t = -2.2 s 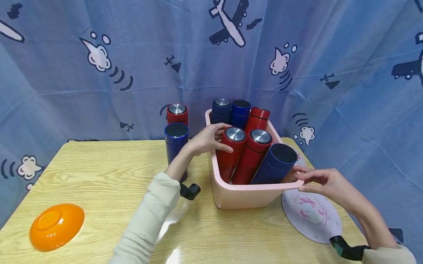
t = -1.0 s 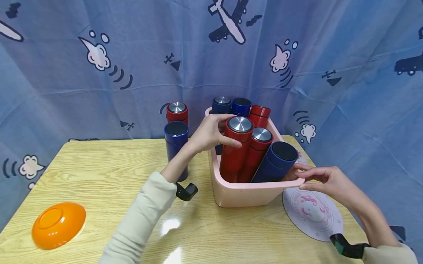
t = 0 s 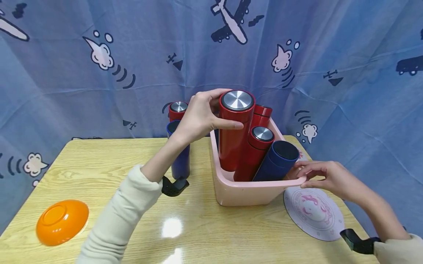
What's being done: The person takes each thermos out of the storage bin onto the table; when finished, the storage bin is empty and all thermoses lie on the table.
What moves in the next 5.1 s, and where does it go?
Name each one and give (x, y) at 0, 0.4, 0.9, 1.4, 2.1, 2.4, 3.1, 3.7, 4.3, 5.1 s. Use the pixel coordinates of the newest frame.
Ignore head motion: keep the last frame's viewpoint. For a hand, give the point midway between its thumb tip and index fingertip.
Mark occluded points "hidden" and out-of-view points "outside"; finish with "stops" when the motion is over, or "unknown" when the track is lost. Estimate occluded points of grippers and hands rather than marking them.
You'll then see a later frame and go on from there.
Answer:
glossy red thermos with silver lid: (234, 132) (233, 129) (224, 132) (202, 137) (180, 155) (175, 163) (169, 180) (172, 176) (177, 173) (178, 174)
left hand: (247, 109) (243, 101) (236, 103) (210, 110) (189, 133) (183, 145) (176, 162) (180, 159) (186, 156) (183, 161)

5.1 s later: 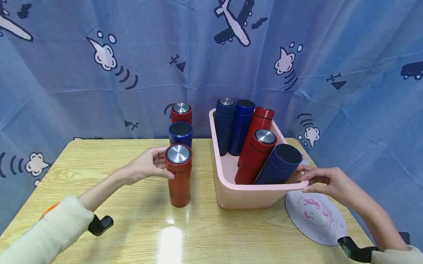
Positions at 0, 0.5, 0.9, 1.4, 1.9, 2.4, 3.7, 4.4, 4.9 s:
matte navy thermos with black lid: (278, 166) (278, 166) (278, 166) (278, 166) (278, 166) (278, 166) (278, 166) (284, 165) (288, 167)
left hand: (185, 163) (186, 162) (185, 162) (177, 163) (168, 163) (154, 169) (274, 168) (294, 156) (293, 166)

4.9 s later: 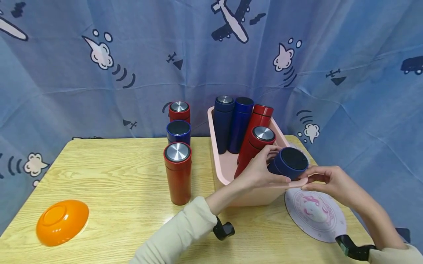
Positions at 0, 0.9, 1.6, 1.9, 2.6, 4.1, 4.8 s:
matte navy thermos with black lid: (288, 164) (284, 163) (281, 158) (275, 152) (259, 132) (187, 170) (162, 196)
left hand: (292, 163) (294, 165) (295, 155) (293, 144) (273, 117) (198, 159) (176, 180)

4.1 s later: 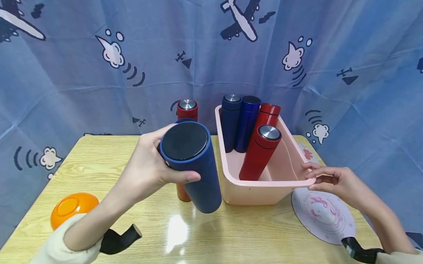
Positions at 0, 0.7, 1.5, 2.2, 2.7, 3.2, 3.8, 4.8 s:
matte navy thermos with black lid: (195, 167) (170, 192) (179, 200) (186, 199) stops
left hand: (206, 156) (185, 177) (193, 190) (200, 190) (196, 189) (190, 187) (187, 187) (159, 185)

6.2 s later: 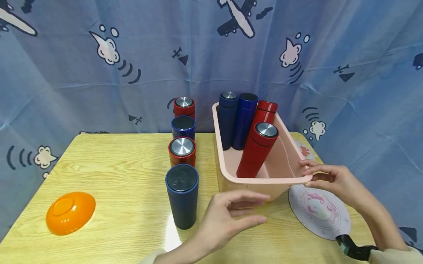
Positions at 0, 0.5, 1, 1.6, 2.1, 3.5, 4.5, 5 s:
matte red thermos with silver lid: (257, 150) (257, 150) (258, 150) (259, 151) (262, 152) (268, 149) (260, 134) hidden
left hand: (272, 207) (285, 149) (266, 132) (270, 139) (272, 142) (280, 139) (271, 123) unknown

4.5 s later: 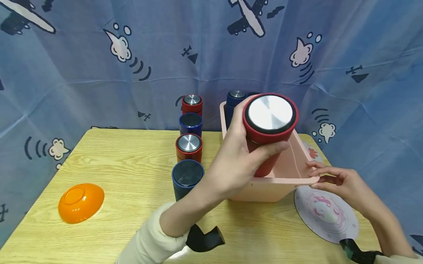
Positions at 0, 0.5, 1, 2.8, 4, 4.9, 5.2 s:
matte red thermos with silver lid: (268, 134) hidden hidden hidden (149, 127) (162, 127) (164, 127)

